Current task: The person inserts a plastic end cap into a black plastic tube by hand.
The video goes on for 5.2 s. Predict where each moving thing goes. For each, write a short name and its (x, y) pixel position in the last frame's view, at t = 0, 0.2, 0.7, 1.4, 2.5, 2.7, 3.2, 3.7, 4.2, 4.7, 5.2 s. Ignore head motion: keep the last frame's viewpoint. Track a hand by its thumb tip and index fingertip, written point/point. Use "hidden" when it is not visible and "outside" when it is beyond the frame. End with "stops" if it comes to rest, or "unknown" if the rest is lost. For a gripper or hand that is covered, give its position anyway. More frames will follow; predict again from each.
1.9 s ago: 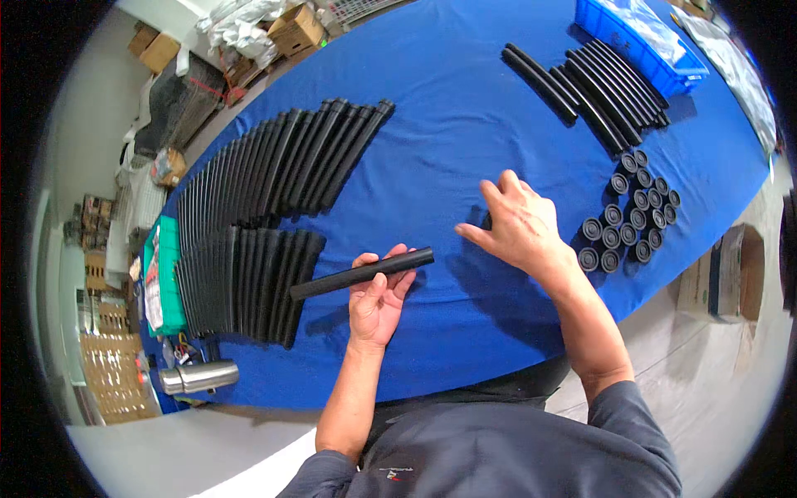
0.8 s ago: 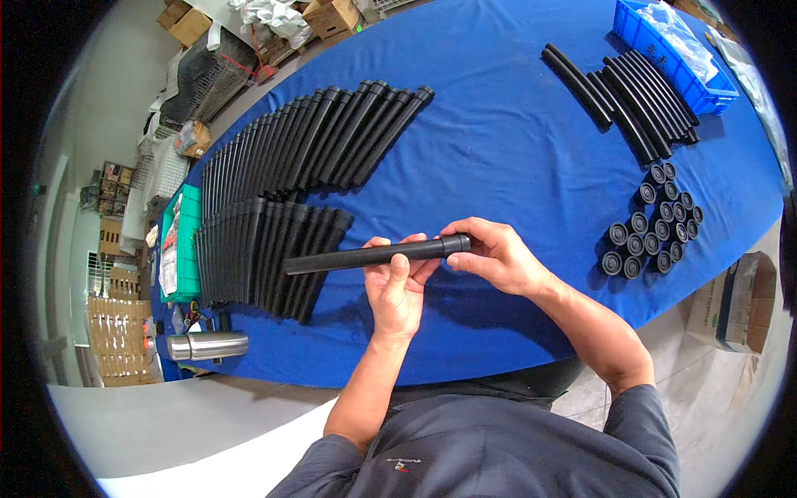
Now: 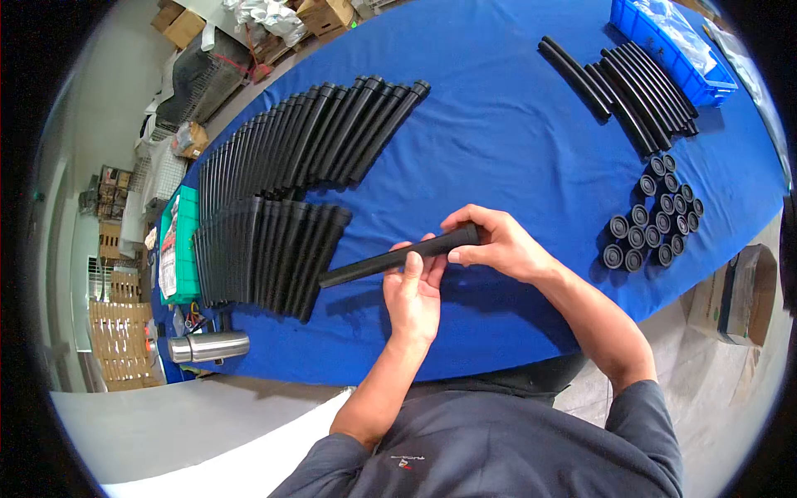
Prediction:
black plastic tube: (396, 258) (431, 252) (440, 237) (429, 226) (403, 224) (408, 221) (412, 225) (411, 220) (404, 229) (411, 226) (409, 224)
black plastic end cap: (467, 235) (481, 213) (478, 217) (479, 208) (463, 231) (484, 225) (492, 227) (489, 224) (477, 244) stops
left hand: (409, 253)/(415, 245) (438, 284)/(440, 286) (422, 257)/(414, 239) (426, 273)/(419, 268) (396, 231)/(402, 210) (406, 226)/(407, 207) (418, 222)/(421, 212) (415, 216)/(421, 208) (405, 231)/(399, 205) (402, 227)/(401, 211) (399, 224)/(399, 203)
right hand: (456, 252)/(452, 230) (461, 229)/(464, 208) (462, 239)/(461, 217) (460, 225)/(461, 206) (454, 242)/(459, 222) (468, 247)/(468, 190) (470, 241)/(471, 218) (474, 246)/(488, 183) (458, 253)/(462, 228) (460, 250)/(461, 225) (460, 248)/(461, 222)

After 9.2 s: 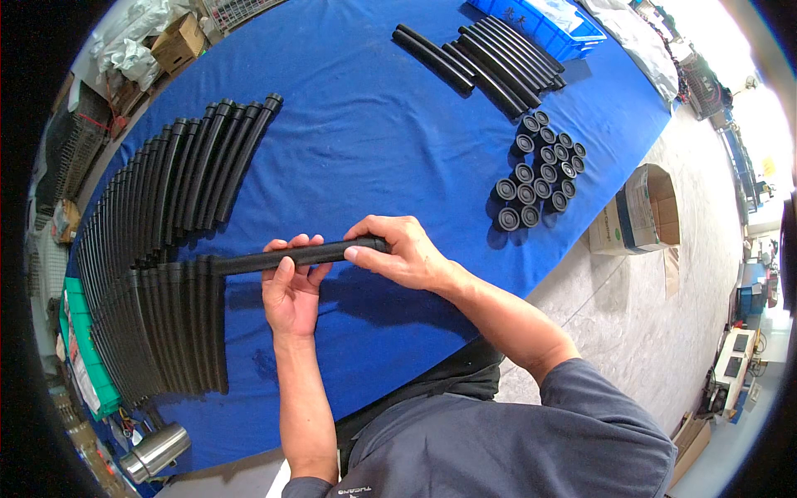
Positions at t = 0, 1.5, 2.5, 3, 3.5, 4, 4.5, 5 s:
black plastic end cap: (376, 245) (378, 246) (376, 244) (378, 249) (382, 246) (374, 248) (375, 245) (391, 239)
right hand: (353, 269)/(347, 235) (351, 263)/(346, 235) (354, 265)/(348, 235) (353, 267)/(347, 232) (353, 266)/(349, 238) (354, 265)/(348, 234) (354, 260)/(347, 234) (367, 260)/(361, 233)

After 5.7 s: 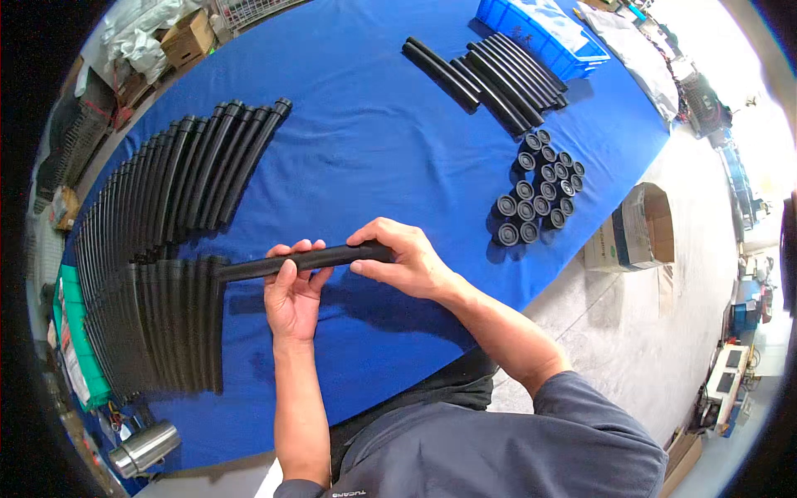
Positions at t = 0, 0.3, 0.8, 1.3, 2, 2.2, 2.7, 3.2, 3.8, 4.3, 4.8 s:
black plastic end cap: (382, 251) (389, 249) (383, 252) (388, 254) (384, 251) (385, 251) (384, 256) (386, 256) (386, 253) (398, 246) (395, 238)
right hand: (361, 270)/(355, 243) (364, 265)/(360, 239) (361, 263)/(355, 240) (362, 273)/(359, 248) (358, 263)/(356, 243) (360, 264)/(357, 240) (358, 273)/(352, 238) (362, 272)/(356, 241) (359, 268)/(356, 243) (371, 264)/(369, 237) (378, 245)/(374, 226)

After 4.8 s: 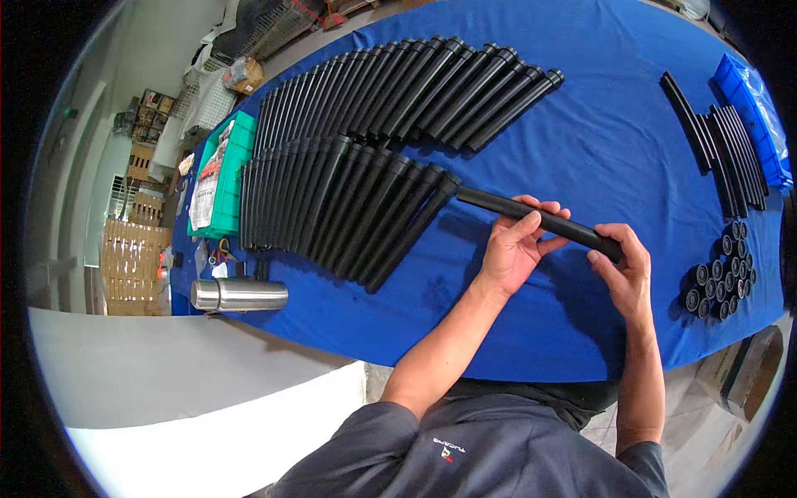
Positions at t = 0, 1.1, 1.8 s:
black plastic tube: (539, 218) (548, 217) (567, 192)
black plastic end cap: (614, 249) (621, 253) (631, 228)
left hand: (534, 216)/(535, 199) (554, 215)/(552, 205) (568, 187)/(571, 185)
right hand: (598, 246)/(602, 228) (600, 251)/(601, 238) (621, 224)/(617, 213)

